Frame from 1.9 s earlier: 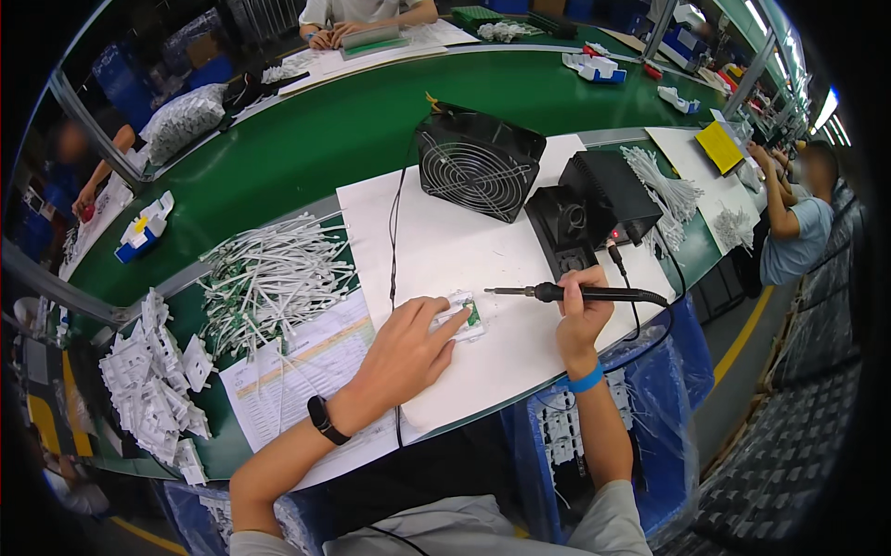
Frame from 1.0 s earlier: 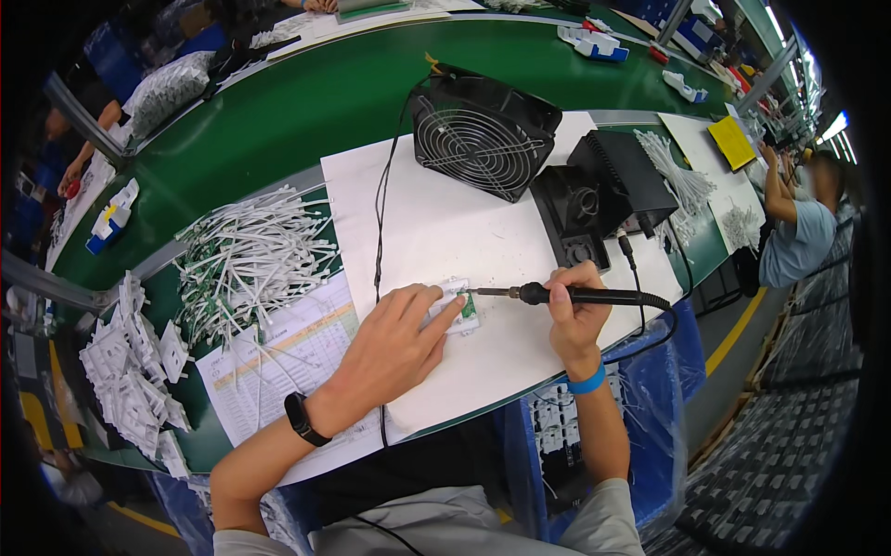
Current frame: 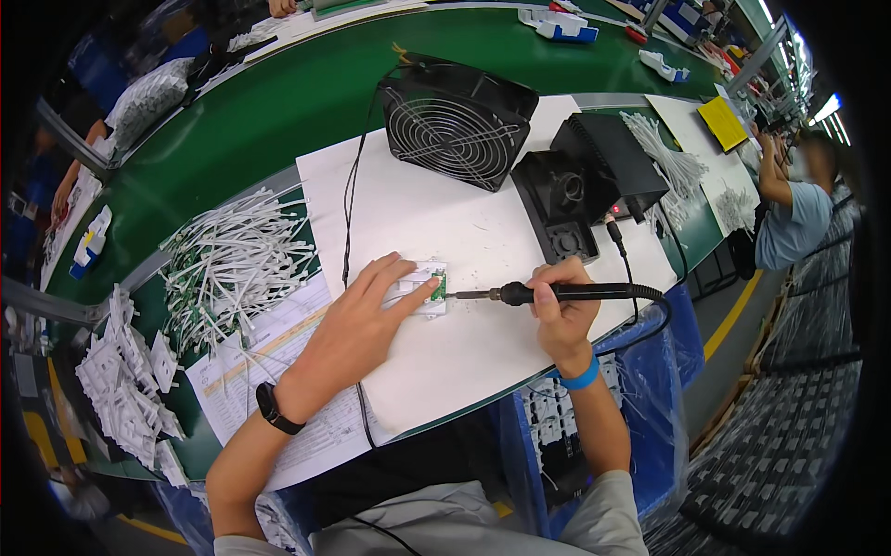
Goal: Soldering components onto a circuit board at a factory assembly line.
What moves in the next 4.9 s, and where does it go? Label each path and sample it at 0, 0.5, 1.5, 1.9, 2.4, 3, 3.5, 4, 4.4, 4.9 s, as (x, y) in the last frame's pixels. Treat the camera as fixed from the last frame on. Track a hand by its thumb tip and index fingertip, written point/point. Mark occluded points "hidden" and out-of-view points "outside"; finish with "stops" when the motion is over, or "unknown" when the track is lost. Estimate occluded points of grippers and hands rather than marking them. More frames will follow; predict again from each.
black soldering iron: (529, 293) (522, 295) (562, 261) (540, 295) (501, 298) (498, 301) (485, 292) (470, 296) (471, 287) (578, 305)
white plastic housing with wired circuit board: (425, 288) (424, 289) (418, 278) (415, 293) (405, 292) stops
left hand: (386, 317)/(432, 285) (383, 317)/(431, 283) (414, 300)/(419, 270) (423, 325)/(418, 293) (426, 324)/(417, 289) (428, 325)/(418, 289) (432, 327)/(413, 296) (428, 334)/(417, 296) stops
right hand: (532, 284)/(534, 283) (524, 288)/(531, 286) (558, 251)/(565, 246) (553, 267)/(555, 267) (521, 272)/(524, 274) (514, 280)/(520, 282) (510, 271)/(516, 266) (502, 273)/(506, 270) (510, 260)/(508, 267) (615, 277)/(605, 278)

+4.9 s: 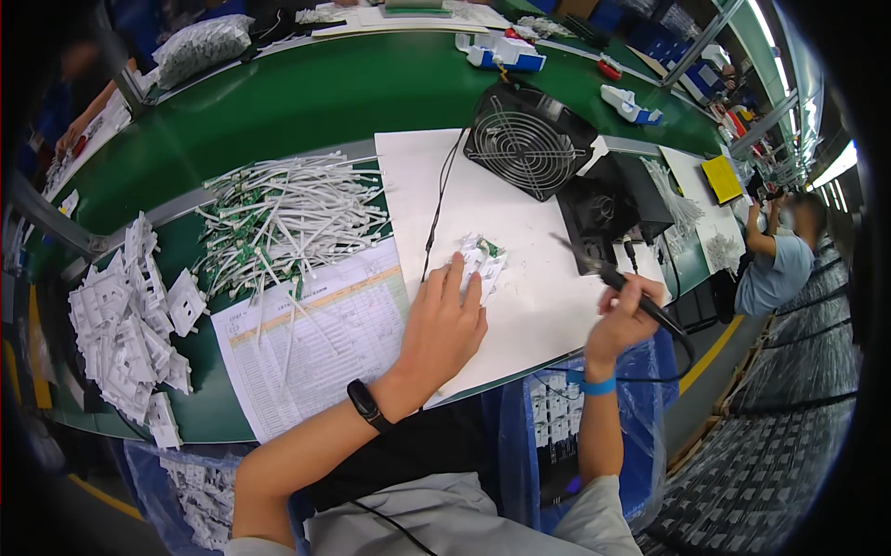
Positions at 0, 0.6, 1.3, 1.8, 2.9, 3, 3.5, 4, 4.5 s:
black soldering iron: (621, 284) (625, 215) (627, 233) stops
white plastic housing with wired circuit board: (480, 264) (488, 271) (259, 108) (85, 197) stops
white plastic housing: hidden hidden hidden (150, 235) (153, 221) (142, 208) (201, 126) (456, 174) (457, 276)
small green circuit board with white wire: hidden hidden hidden hidden (250, 169) (235, 155) (319, 47) (551, 140) (501, 220)
left hand: (476, 311)/(475, 277) (479, 307)/(473, 278) (322, 130)/(294, 130) (217, 160)/(188, 154) (161, 228)/(153, 226) (148, 216)/(142, 198) (210, 136)/(199, 72) (455, 154)/(471, 136) (427, 243)/(485, 223)
right hand: (637, 276)/(627, 279) (615, 202)/(613, 207) (587, 318)/(587, 344) (435, 340)/(451, 357) (253, 168)/(254, 165) (247, 157)/(242, 151) (328, 61)/(320, 39) (563, 151)/(553, 125) (521, 237)/(518, 210)

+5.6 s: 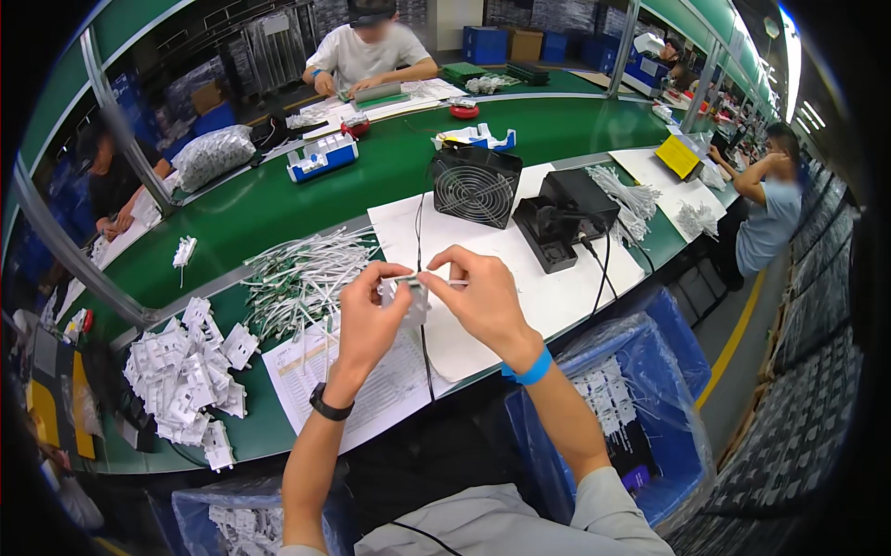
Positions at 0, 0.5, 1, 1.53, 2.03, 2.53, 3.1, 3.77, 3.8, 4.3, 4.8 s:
black soldering iron: (572, 225) (572, 225) (572, 225) (564, 215) (566, 217) (567, 217) (552, 239) (543, 257) stops
white plastic housing: (406, 299) (430, 269) (489, 290) (484, 292) (483, 290) (481, 289) (477, 289) stops
small green circuit board with white wire: (415, 281) (429, 253) (495, 274) (490, 280) (488, 281) (485, 282) (483, 284) stops
left hand: (407, 285)/(407, 275) (427, 261)/(426, 248) (494, 281)/(474, 243) (483, 289)/(486, 283) (489, 314)/(488, 286) unknown
right hand: (427, 276)/(436, 270) (434, 302)/(433, 294) (497, 275)/(497, 279) (555, 218)/(564, 214) (559, 215)/(562, 216) (559, 216)/(562, 220) (567, 235)/(565, 239) (547, 259)/(552, 261) stops

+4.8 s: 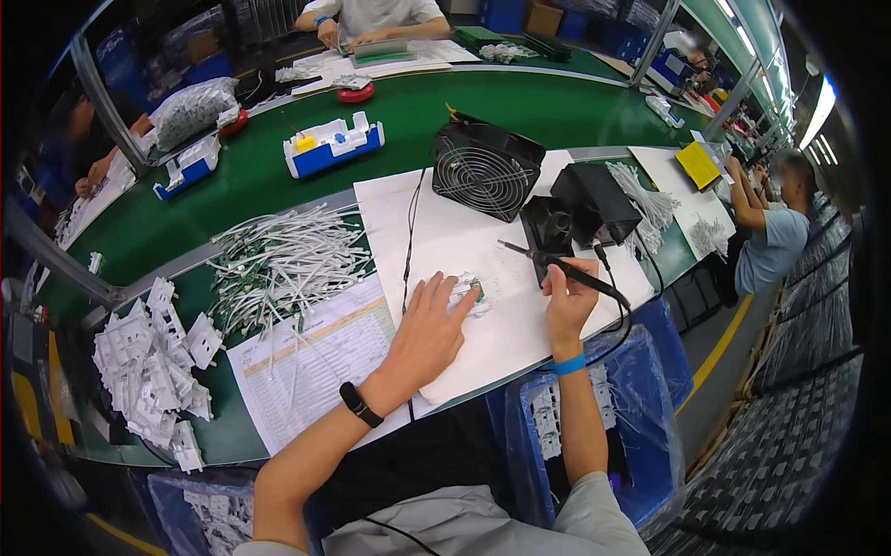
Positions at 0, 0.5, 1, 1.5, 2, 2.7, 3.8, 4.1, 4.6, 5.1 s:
black soldering iron: (555, 264) (548, 277) (544, 279) (541, 289) (548, 294) (541, 297) (557, 263) (532, 269) (522, 270) (519, 270)
white plastic housing: (468, 295) (468, 294) (468, 296) (463, 296) (459, 295) (458, 295) (463, 273) stops
small green circuit board with white wire: (477, 291) (478, 291) (479, 293) (475, 294) (472, 294) (472, 294) (470, 260) stops
right hand: (553, 262)/(561, 262) (552, 262)/(558, 269) (549, 264)/(556, 271) (543, 279)/(551, 281) (550, 283)/(557, 286) (540, 289)/(549, 292) (562, 255)/(566, 259) (535, 260)/(540, 264) (521, 262)/(527, 265) (517, 262)/(523, 266)

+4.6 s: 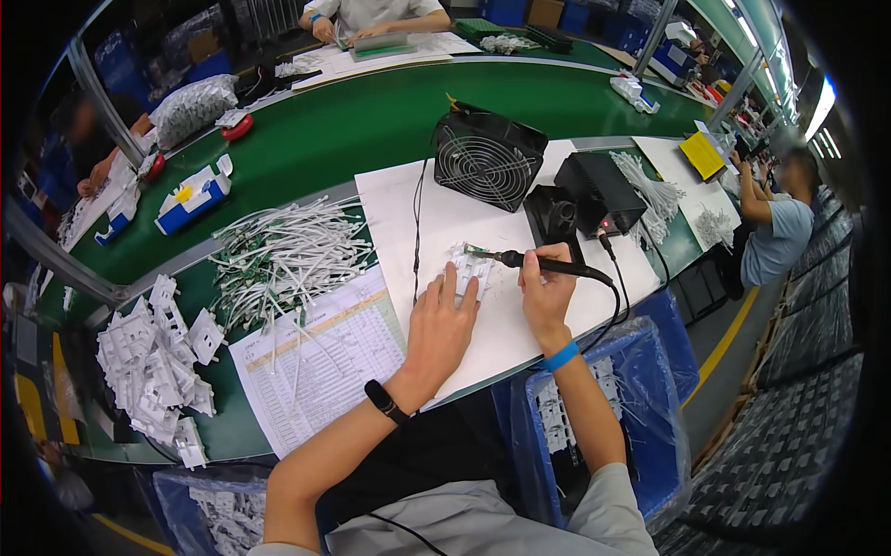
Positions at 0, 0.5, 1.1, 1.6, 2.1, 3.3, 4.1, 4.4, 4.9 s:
black soldering iron: (525, 260) (522, 260) (543, 263) (539, 266) (537, 265) (579, 214) (587, 229) stops
white plastic housing: (469, 268) (466, 267) (466, 266) (460, 267) (459, 267) (452, 273) (478, 408) (256, 170) (97, 224)
small green circuit board with white wire: (475, 252) (472, 251) (472, 250) (467, 251) (468, 251) (461, 255) hidden hidden (100, 218)
left hand: (473, 305)/(471, 279) (473, 306)/(471, 280) (461, 310)/(470, 277) (462, 311)/(471, 279) (470, 306)/(470, 280) (481, 308)/(474, 279) (487, 307)/(478, 272) (301, 173)/(286, 179) (229, 191)/(210, 179)
right hand: (524, 253)/(530, 256) (520, 253)/(527, 257) (545, 256)/(551, 259) (544, 256)/(550, 260) (542, 253)/(548, 261) (575, 204)/(580, 209) (563, 235)/(567, 248) (557, 252)/(563, 278) (485, 303)/(504, 318)

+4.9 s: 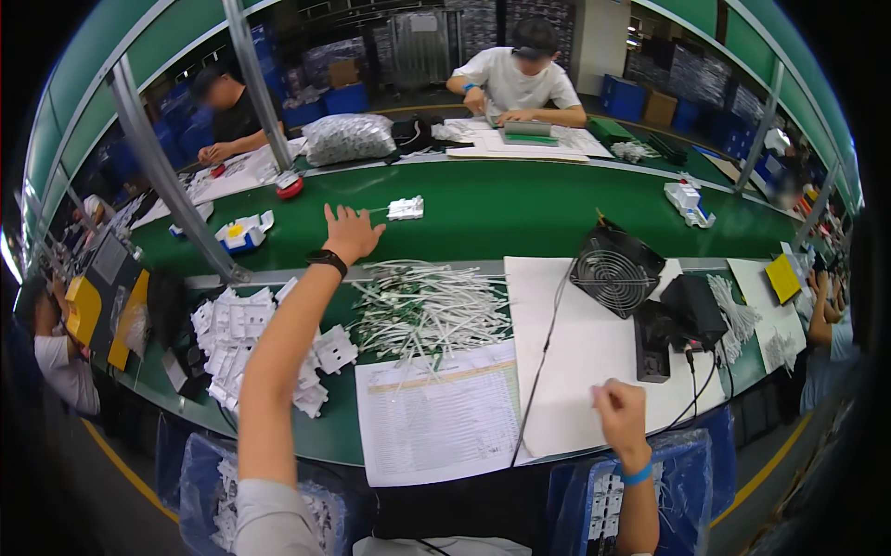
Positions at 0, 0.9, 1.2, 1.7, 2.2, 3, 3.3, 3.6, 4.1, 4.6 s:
small green circuit board with white wire: hidden (392, 280) (390, 283) (375, 257) (485, 296) (461, 388) (468, 395) (473, 375) (488, 372) (474, 365)
white plastic housing: hidden hidden hidden (289, 363) (289, 363) (289, 363) (290, 359) (340, 343) (360, 355) (439, 381)
left hand: (380, 229)/(361, 211) (380, 288)/(385, 282) (376, 287)/(385, 284) (367, 259)/(371, 257) (447, 341)/(471, 293) (299, 374)/(265, 385) (307, 366)/(274, 372) (355, 353)/(327, 343) (328, 336)/(373, 358) (449, 411)/(425, 359)
right hand: (591, 388)/(601, 403) (466, 433)/(478, 428) (459, 431)/(470, 427) (473, 417)/(483, 416) (497, 389)/(512, 350) (473, 391)/(472, 390) (481, 397)/(483, 397) (483, 378)/(481, 379) (497, 374)/(493, 377) (482, 368)/(481, 369)

